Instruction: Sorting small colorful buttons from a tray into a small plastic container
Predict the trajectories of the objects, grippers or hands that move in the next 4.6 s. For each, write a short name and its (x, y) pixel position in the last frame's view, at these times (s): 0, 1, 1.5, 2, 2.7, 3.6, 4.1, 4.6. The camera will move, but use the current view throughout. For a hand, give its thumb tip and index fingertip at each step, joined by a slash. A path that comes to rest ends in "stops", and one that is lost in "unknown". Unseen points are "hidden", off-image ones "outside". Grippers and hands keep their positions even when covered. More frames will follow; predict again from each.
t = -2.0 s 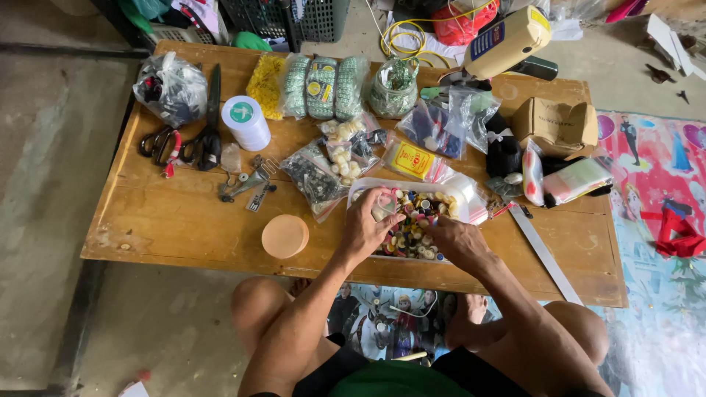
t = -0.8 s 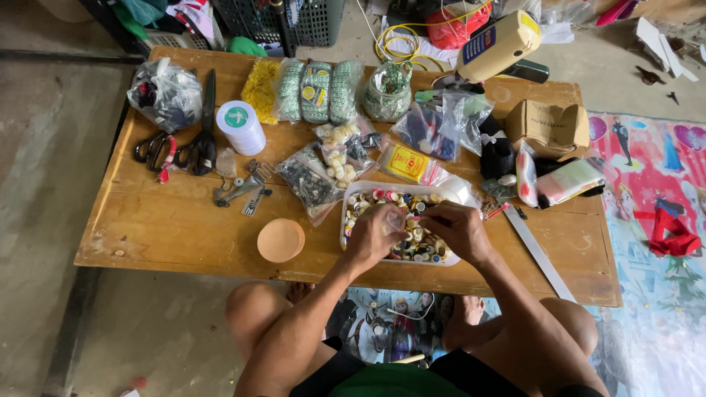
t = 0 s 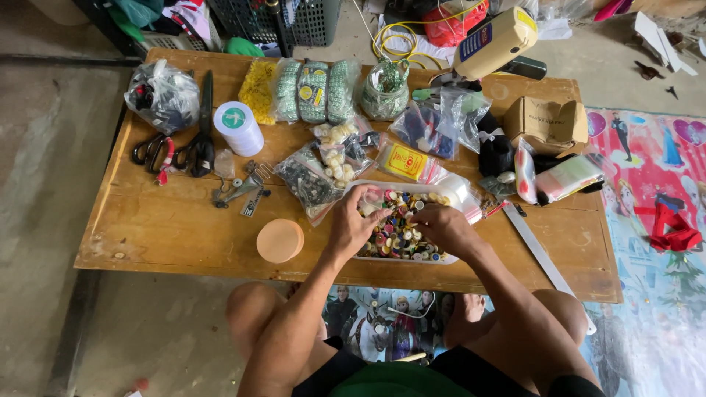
small clear zip bag with cream buttons: (371, 203) (394, 224) (368, 204) (372, 208) (394, 222) (364, 205) (397, 221) (378, 209)
left hand: (391, 212)/(376, 190) (409, 233)/(402, 210) (391, 212)/(374, 190) (390, 218)/(375, 197) (408, 233)/(402, 212) (383, 212)/(368, 191) (410, 234)/(402, 213) (396, 221)/(383, 198)
right hand: (414, 231)/(410, 225) (404, 219)/(403, 210) (417, 226)/(420, 217) (417, 218)/(417, 212) (410, 220)/(410, 210) (411, 215)/(411, 210) (413, 210)/(411, 205) (438, 220)/(439, 224)

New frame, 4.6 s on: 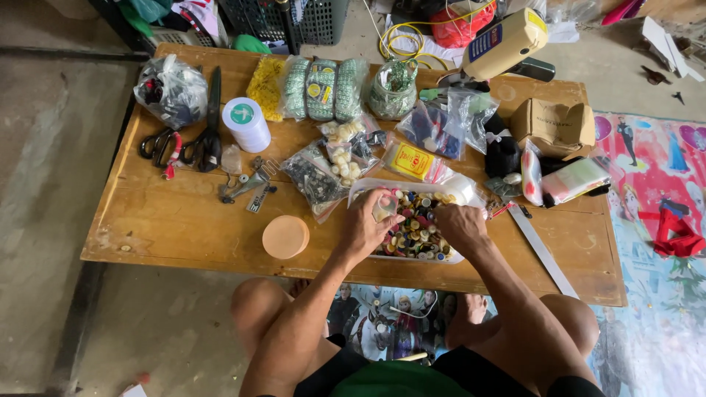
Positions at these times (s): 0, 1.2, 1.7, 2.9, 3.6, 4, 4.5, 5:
small clear zip bag with cream buttons: (385, 207) (396, 214) (387, 209) (373, 199) (380, 207) (392, 229) (392, 223) (378, 204)
left hand: (403, 219)/(390, 197) (411, 222)/(403, 203) (404, 221)/(391, 198) (395, 208)/(378, 186) (397, 219)/(383, 198) (410, 247)/(400, 225) (406, 235)/(401, 217) (396, 214)/(384, 195)
right hand: (443, 220)/(444, 224) (431, 217)/(429, 209) (432, 231)/(430, 228) (410, 206)/(408, 201) (416, 203)/(419, 197) (424, 219)/(425, 214) (422, 210)/(421, 208) (412, 199)/(409, 196)

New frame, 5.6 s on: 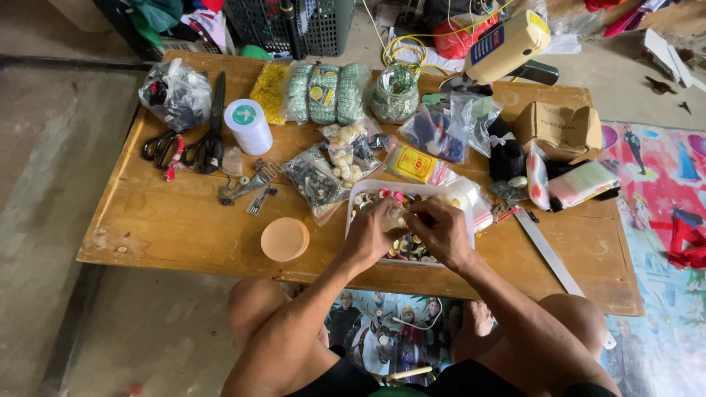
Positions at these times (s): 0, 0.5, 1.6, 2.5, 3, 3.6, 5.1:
small clear zip bag with cream buttons: (395, 219) (376, 205) (365, 205) (366, 209) (368, 209) (368, 211) (364, 201)
left hand: (407, 233)/(401, 210) (393, 212)/(380, 194) (383, 213)/(369, 194) (384, 217)/(370, 198) (387, 218)/(373, 198) (384, 220)/(373, 200) (383, 207)/(368, 191)
right hand: (404, 215)/(407, 209) (407, 238)/(405, 233) (410, 223)/(408, 221) (387, 242)/(389, 240) (397, 250)/(395, 249) (393, 245)/(390, 242) (391, 242)/(385, 237)

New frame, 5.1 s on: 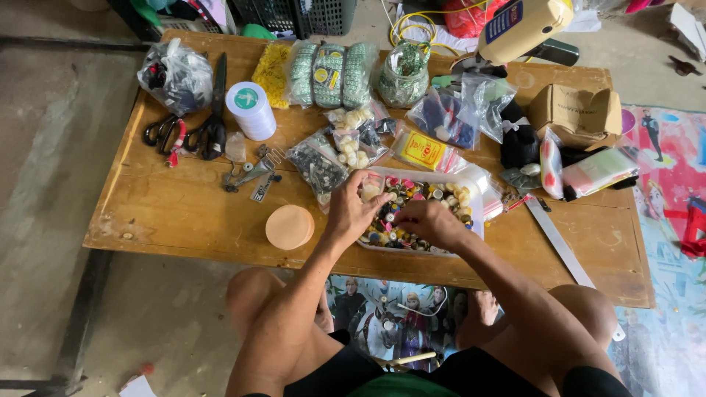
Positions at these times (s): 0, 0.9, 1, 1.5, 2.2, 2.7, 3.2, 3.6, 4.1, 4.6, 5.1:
small clear zip bag with cream buttons: (372, 189) (394, 203) (400, 205) (406, 209) (414, 218) (407, 215) (405, 221) stops
left hand: (392, 195)/(376, 178) (407, 216)/(399, 193) (410, 218)/(403, 196) (421, 222)/(417, 203) (418, 207)/(420, 205) (411, 202)/(415, 202) (414, 212)/(414, 212) (412, 210)/(413, 210) stops
right hand: (399, 230)/(393, 225) (417, 197)/(417, 196) (413, 200)/(413, 196) (415, 202)/(414, 200) (419, 208)/(418, 204) (416, 207)/(419, 193) (413, 213)/(413, 209) stops

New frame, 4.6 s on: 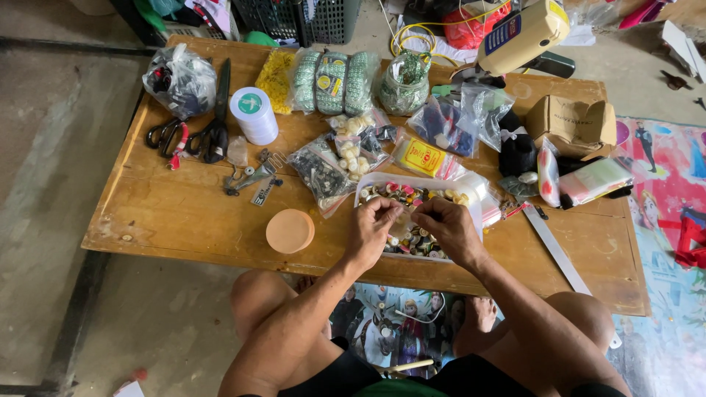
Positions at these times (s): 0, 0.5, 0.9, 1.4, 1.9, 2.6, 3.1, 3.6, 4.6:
small clear zip bag with cream buttons: (402, 224) (404, 227) (407, 227) (407, 225) (406, 225) (404, 223) (402, 207) (346, 138) (343, 136)
left hand: (407, 211)/(409, 212) (410, 213)/(410, 213) (408, 212)/(411, 214) (406, 214)/(411, 215) (406, 211)/(408, 214) (403, 209)/(407, 213) (388, 193)/(388, 192) (313, 169)/(317, 163) (364, 179)/(370, 177)
right hand: (415, 217)/(413, 217) (413, 217)/(412, 217) (414, 218)/(413, 219) (412, 219)/(412, 218) (410, 215)/(411, 214) (411, 218)/(412, 216) (417, 208)/(416, 207) (368, 132)/(370, 128) (445, 224)/(440, 219)

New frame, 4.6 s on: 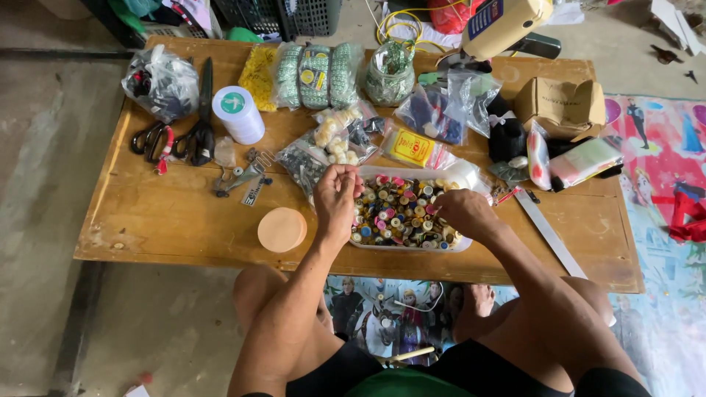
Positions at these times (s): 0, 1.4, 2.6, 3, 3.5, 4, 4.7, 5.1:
small empty clear zip bag: (461, 176) (457, 172) (458, 173) (412, 201) (414, 215) (411, 222) (408, 219) (407, 225)
left hand: (352, 174)/(358, 171) (352, 178)/(358, 174) (409, 203)/(398, 171) (410, 212)/(413, 216) (419, 219)/(419, 208) (417, 215)/(421, 218) (428, 232)/(413, 210) (430, 237)/(424, 220)
right hand: (438, 213)/(433, 209) (468, 180)/(465, 176) (474, 182)/(471, 178) (423, 215)/(424, 194) (426, 222)/(423, 222) (424, 221)/(420, 216) (417, 225)/(415, 223) (411, 229)/(403, 226)

